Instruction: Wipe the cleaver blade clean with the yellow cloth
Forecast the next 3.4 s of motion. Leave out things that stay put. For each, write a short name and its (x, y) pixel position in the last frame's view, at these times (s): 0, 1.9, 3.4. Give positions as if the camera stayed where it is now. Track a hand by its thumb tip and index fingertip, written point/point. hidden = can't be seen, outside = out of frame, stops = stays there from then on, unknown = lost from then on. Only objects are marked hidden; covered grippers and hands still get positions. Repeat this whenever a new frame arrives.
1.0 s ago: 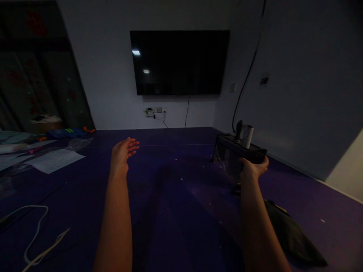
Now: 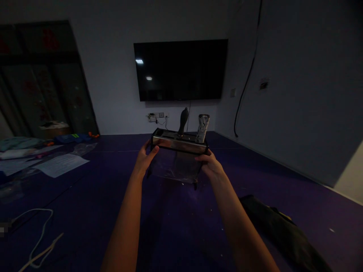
black and steel knife holder: (178, 156) (149, 163) (147, 164)
steel cleaver: (202, 131) (159, 137) (160, 137)
yellow and gray cloth: (281, 230) (281, 230) (182, 184)
left hand: (157, 147)/(155, 141) (141, 155)/(126, 154) (190, 163)/(188, 157)
right hand: (196, 159)/(199, 147) (254, 193)/(254, 189) (201, 155)/(197, 145)

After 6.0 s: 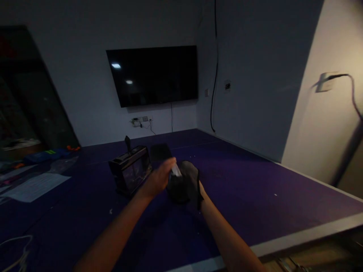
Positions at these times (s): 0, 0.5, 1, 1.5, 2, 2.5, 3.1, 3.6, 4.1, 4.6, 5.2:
steel cleaver: (164, 156) (174, 179) (171, 180) (161, 178) (163, 176) (160, 177) (170, 179) (173, 180) (166, 176) (175, 182) (172, 175)
yellow and gray cloth: (187, 184) (188, 193) (185, 190) (183, 187) (182, 188) (183, 191) (188, 184) (194, 183) (187, 192) (195, 183) (187, 191)
left hand: (163, 159)/(168, 153) (176, 206)/(184, 201) (179, 201)/(178, 202) (171, 196)/(171, 202) (171, 197)/(170, 202) (169, 196)/(168, 203) (175, 202)/(172, 208) (177, 204)/(173, 209) (172, 199)/(171, 207) (178, 206)/(173, 210) (176, 204)/(173, 211)
right hand: (191, 174)/(189, 176) (182, 179)/(181, 182) unknown

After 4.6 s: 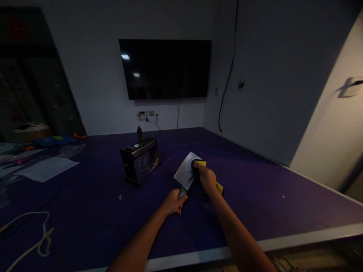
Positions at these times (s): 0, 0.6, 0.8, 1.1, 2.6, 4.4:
steel cleaver: (187, 174) (184, 167) (185, 167) (186, 173) (189, 176) (180, 169)
yellow and gray cloth: (205, 177) (198, 183) (198, 184) (202, 179) (205, 179) (196, 182)
left hand: (188, 196)/(183, 200) (187, 194)/(183, 201) (187, 194)/(183, 202) (188, 196)/(184, 201) (188, 199)/(185, 203) (181, 187)/(176, 185)
right hand: (202, 172)/(193, 165) (187, 184)/(175, 180) (185, 185)/(174, 184) (194, 177)/(184, 171) (197, 175)/(187, 168) (195, 171)/(192, 170)

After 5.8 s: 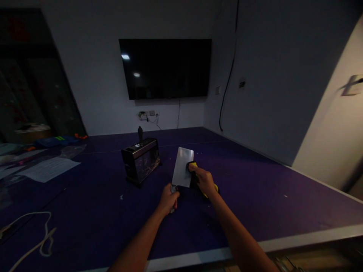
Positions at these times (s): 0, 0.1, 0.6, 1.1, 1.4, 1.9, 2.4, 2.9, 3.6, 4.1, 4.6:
steel cleaver: (182, 171) (185, 172) (187, 174) (175, 168) (184, 174) (191, 182) (181, 168) (185, 167) (196, 186) (180, 169) (176, 166)
yellow and gray cloth: (200, 178) (201, 177) (208, 177) (196, 186) (202, 182) (209, 177) (198, 184) (198, 185) (214, 177) (200, 182) (193, 184)
left hand: (179, 195)/(178, 191) (180, 198)/(179, 193) (180, 198)/(180, 194) (175, 188)/(174, 187) (180, 198)/(180, 193) (184, 205)/(184, 199) (180, 193)/(179, 192) (181, 197)/(181, 193) (186, 207)/(187, 203) (180, 196)/(180, 193) (177, 190)/(177, 190)
right hand: (198, 176)/(188, 169) (202, 174)/(192, 166) (204, 171)/(195, 165) (186, 188)/(172, 185) (194, 179)/(183, 173) (205, 172)/(197, 163) (186, 185)/(174, 180) (185, 185)/(173, 179) (209, 171)/(203, 158) (188, 180)/(178, 175) (181, 187)/(169, 182)

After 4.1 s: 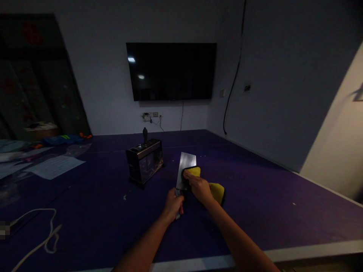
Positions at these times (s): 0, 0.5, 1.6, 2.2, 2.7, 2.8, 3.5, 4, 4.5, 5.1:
steel cleaver: (184, 172) (180, 168) (193, 175) (189, 172) (171, 166) (171, 166) (169, 164) (174, 165) (186, 167) (192, 176)
yellow and gray cloth: (204, 185) (198, 187) (212, 178) (210, 180) (202, 188) (202, 188) (201, 188) (200, 189) (201, 188) (214, 183)
left hand: (184, 198)/(183, 196) (181, 192)/(181, 192) (184, 199)/(186, 193) (182, 196)/(182, 192) (174, 185)/(171, 184) (174, 186)/(171, 184) (172, 186)/(170, 183) (174, 186)/(173, 184) (178, 191)/(177, 188) (179, 196)/(180, 190)
right hand: (192, 183)/(182, 177) (185, 189)/(173, 184) (210, 175)/(202, 164) (205, 177)/(196, 168) (191, 187)/(178, 181) (191, 188)/(178, 181) (190, 189)/(176, 183) (189, 191)/(175, 185) (191, 187)/(178, 180) (209, 174)/(204, 161)

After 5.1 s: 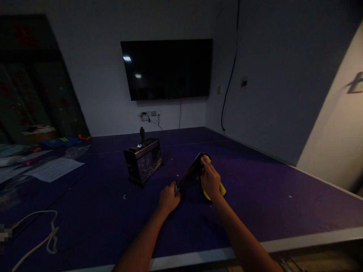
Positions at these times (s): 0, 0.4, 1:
steel cleaver: (189, 174) (168, 152) (138, 134)
left hand: (177, 194)/(178, 187) (166, 170)/(158, 167) (125, 135)/(124, 128)
right hand: (206, 171)/(200, 159) (204, 175)/(196, 167) (202, 175)/(194, 169)

